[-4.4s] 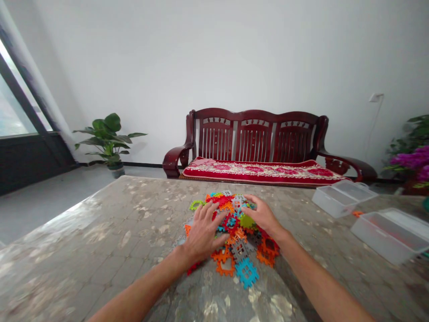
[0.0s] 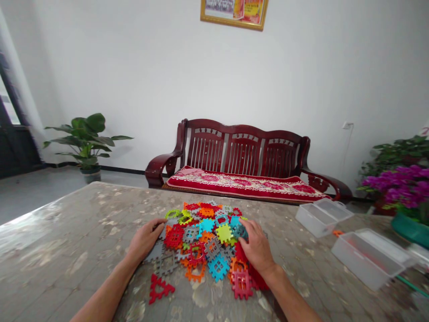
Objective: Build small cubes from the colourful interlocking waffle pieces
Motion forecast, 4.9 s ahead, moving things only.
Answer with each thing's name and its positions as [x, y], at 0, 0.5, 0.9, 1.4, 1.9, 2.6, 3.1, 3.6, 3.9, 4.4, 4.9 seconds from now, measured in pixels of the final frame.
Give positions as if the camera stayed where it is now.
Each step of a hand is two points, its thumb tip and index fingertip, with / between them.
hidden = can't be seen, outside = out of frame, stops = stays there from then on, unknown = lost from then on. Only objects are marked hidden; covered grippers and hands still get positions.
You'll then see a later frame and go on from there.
pale blue window waffle piece: [240, 232] [272, 223] [271, 222] [274, 224] [274, 223] [274, 223] [274, 223] [274, 223] [274, 223] [267, 224] [265, 223]
light blue window waffle piece: hidden hidden hidden hidden [261, 232] [275, 224] [276, 228] [277, 228] [290, 225] [277, 223] [278, 223]
right hand: [244, 238]/[237, 222] [280, 223]/[279, 223] [275, 228]/[276, 218] [272, 226]/[274, 220] [263, 241]/[251, 227] [277, 223]/[276, 216] [285, 232]/[283, 225] [282, 236]/[281, 226] [291, 229]/[294, 225] [279, 227]/[279, 225] [280, 228]/[281, 227]

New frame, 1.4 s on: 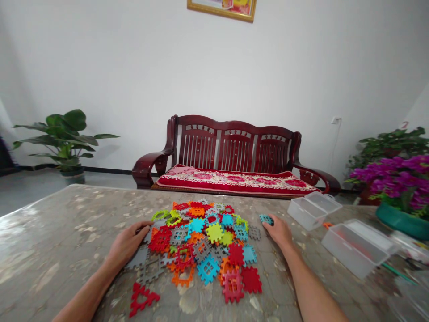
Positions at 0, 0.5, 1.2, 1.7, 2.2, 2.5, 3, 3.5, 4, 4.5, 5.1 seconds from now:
pale blue window waffle piece: [266, 219] [266, 219] [266, 219] [266, 219] [266, 219] [266, 219] [259, 220] stops
light blue window waffle piece: hidden [252, 229] [266, 220] [268, 224] [269, 223] [281, 220] [268, 219] stops
right hand: [264, 222]/[266, 215] [255, 238]/[243, 224] [268, 219]/[268, 211] [277, 227]/[275, 220] [274, 231]/[273, 221] [282, 224]/[286, 220] [271, 222]/[271, 220] [272, 223]/[273, 222] [262, 226]/[260, 223] [256, 224]/[255, 224] [270, 222]/[272, 219]

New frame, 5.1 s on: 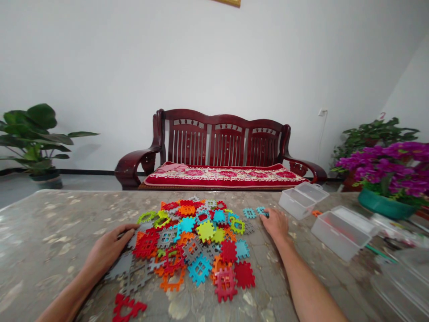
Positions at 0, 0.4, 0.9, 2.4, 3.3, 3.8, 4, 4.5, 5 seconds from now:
light blue window waffle piece: [261, 211] [261, 211] [261, 212] [261, 212] [261, 212] [261, 212] [261, 212] [261, 212] [249, 209]
blue open-frame waffle piece: hidden [234, 220] hidden [240, 221] [256, 206] [275, 212] [270, 213] [274, 214] [279, 215]
left hand: [133, 229]/[138, 228] [133, 229]/[138, 228] [134, 230]/[139, 229] [151, 217]/[157, 209] [146, 216]/[150, 213] stops
right hand: [263, 215]/[264, 212] [260, 214]/[261, 210] [236, 217]/[232, 213] [253, 224]/[244, 218] [256, 213]/[259, 204] [273, 214]/[280, 210] [268, 214]/[271, 205] [263, 215]/[266, 205] [251, 213]/[256, 204]

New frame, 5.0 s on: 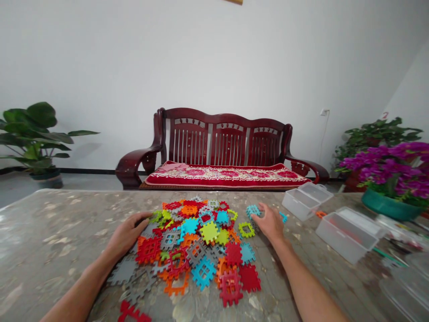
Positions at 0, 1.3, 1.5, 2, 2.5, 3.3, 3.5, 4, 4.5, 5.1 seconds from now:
blue open-frame waffle piece: [283, 216] [280, 215] [278, 215] [272, 214] [266, 213] stops
solid bright blue waffle piece: [223, 217] [223, 217] [223, 217] [223, 217] [223, 217] [223, 217] [223, 217] [224, 216] [269, 226] [269, 228]
right hand: [254, 214]/[259, 205] [284, 217]/[286, 209] [283, 221]/[282, 212] [270, 216]/[276, 209] [267, 216]/[269, 208] [231, 217]/[229, 205] [229, 219]/[226, 206] [230, 217]/[223, 211] [278, 229]/[270, 223] [275, 236]/[270, 221]

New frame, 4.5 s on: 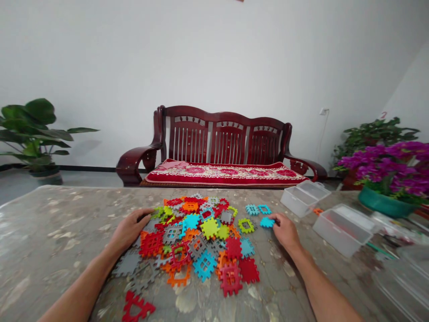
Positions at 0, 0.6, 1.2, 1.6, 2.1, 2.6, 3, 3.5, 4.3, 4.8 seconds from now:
solid bright blue waffle piece: [267, 223] [268, 224] [268, 207] stops
solid pale blue waffle piece: [247, 248] [247, 248] [247, 248] [247, 248] [247, 248] [247, 248] [247, 248] [247, 245] [265, 229] [266, 219]
right hand: [276, 225]/[269, 220] [274, 232]/[269, 218] [269, 209]/[273, 205] [265, 209]/[271, 205] [265, 210]/[269, 207] [266, 210]/[269, 207] [250, 231]/[249, 232] [251, 255]/[246, 239] [269, 233]/[265, 222] [268, 226]/[267, 213]

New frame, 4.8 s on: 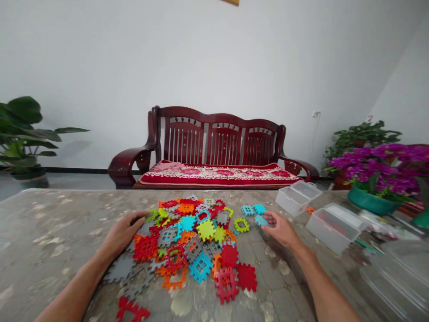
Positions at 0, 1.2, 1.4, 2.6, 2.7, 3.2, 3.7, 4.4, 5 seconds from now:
solid pale blue waffle piece: [261, 220] [247, 209] stops
light blue cut-out waffle piece: hidden hidden hidden hidden hidden [228, 247] [235, 227] [237, 228] hidden
bright blue window waffle piece: [201, 267] [201, 267] [201, 267] [201, 267] [201, 267] [201, 267] [201, 267] [201, 267] [233, 224]
right hand: [263, 226]/[262, 214] [248, 210]/[252, 205] [247, 211]/[251, 206] [239, 233]/[230, 230] [240, 239]/[229, 233] [237, 253]/[229, 244] [238, 227]/[238, 225] [202, 275]/[206, 258] [243, 228]/[233, 221]

